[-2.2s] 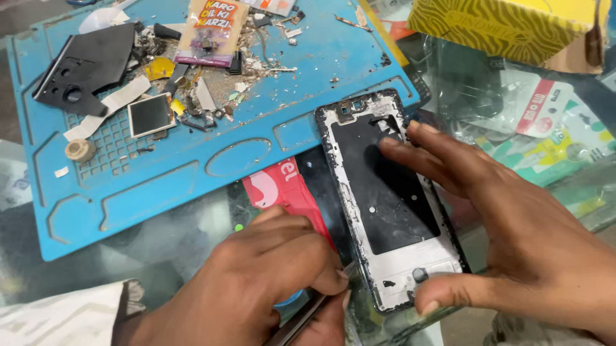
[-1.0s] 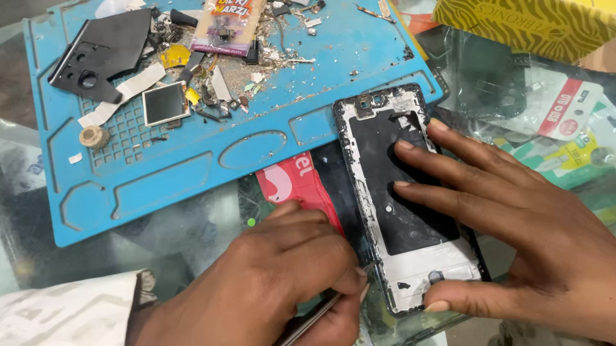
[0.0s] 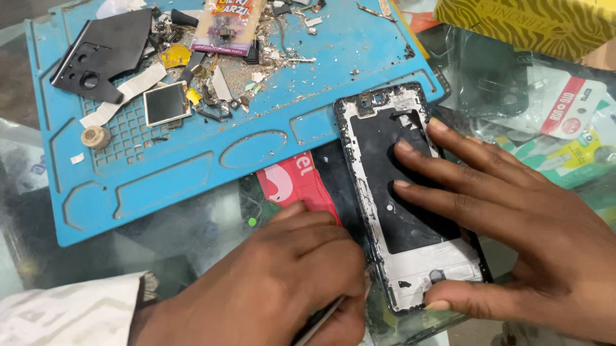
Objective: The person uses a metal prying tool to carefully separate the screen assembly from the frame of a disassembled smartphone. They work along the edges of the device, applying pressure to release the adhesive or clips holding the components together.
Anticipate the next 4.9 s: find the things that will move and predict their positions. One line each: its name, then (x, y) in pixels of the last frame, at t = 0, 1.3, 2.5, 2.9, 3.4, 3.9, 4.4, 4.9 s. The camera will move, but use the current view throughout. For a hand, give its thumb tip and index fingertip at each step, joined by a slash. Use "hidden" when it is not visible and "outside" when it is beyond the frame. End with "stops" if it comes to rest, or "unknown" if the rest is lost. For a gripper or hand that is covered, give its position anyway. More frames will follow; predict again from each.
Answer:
metal prying tool (tweezers): (321, 320) hidden (334, 326) (322, 327) (324, 331) (325, 337) (317, 329) (316, 325)
left hand: (346, 318)/(338, 305) (353, 318)/(352, 288) (352, 335)/(333, 313) (351, 335)/(329, 319) (351, 345)/(328, 326) (355, 334)/(330, 317) (349, 331)/(328, 313) (354, 319)/(333, 304)
right hand: (431, 308)/(404, 185) (431, 314)/(399, 190) (429, 311)/(400, 189) (427, 313)/(399, 191) (427, 310)/(400, 190) (426, 306)/(401, 188) (418, 300)/(401, 187) (420, 298)/(397, 186)

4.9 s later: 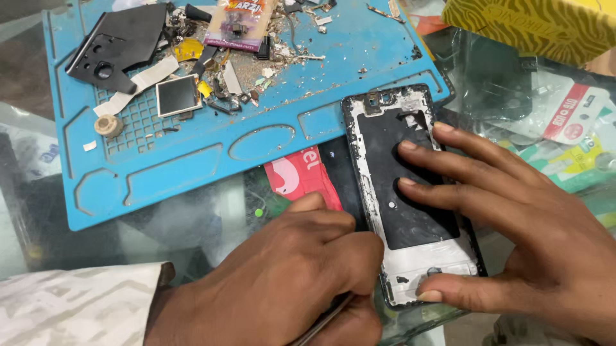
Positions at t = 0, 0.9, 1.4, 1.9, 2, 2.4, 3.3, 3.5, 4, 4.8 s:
left hand: (364, 314)/(343, 299) (365, 316)/(348, 298) (364, 314)/(349, 300) (358, 318)/(347, 303) (359, 322)/(348, 305) (365, 315)/(348, 300) (366, 312)/(349, 296) (366, 317)/(347, 301) (366, 313)/(347, 301) (365, 300)/(350, 282)

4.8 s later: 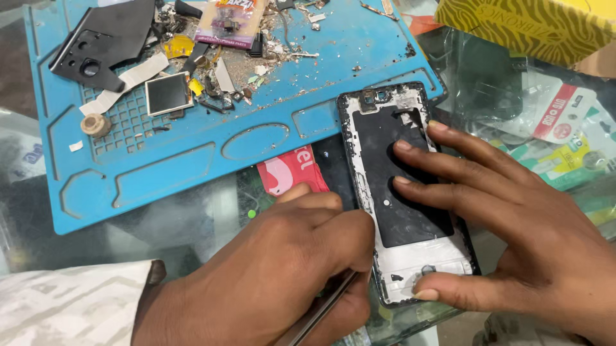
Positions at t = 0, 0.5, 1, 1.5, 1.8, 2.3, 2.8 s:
metal prying tool (tweezers): (323, 307) (327, 309) (315, 329) (371, 267) (304, 280) (292, 297) (291, 294)
left hand: (361, 296)/(346, 279) (359, 298)/(346, 280) (349, 302)/(343, 276) (369, 312)/(372, 285) (338, 278)/(339, 253) (340, 288)/(321, 282) (342, 294)/(326, 277)
right hand: (419, 295)/(402, 188) (419, 297)/(401, 187) (422, 295)/(404, 187) (421, 296)/(404, 186) (420, 297)/(396, 198) (425, 296)/(398, 210) (424, 294)/(399, 209)

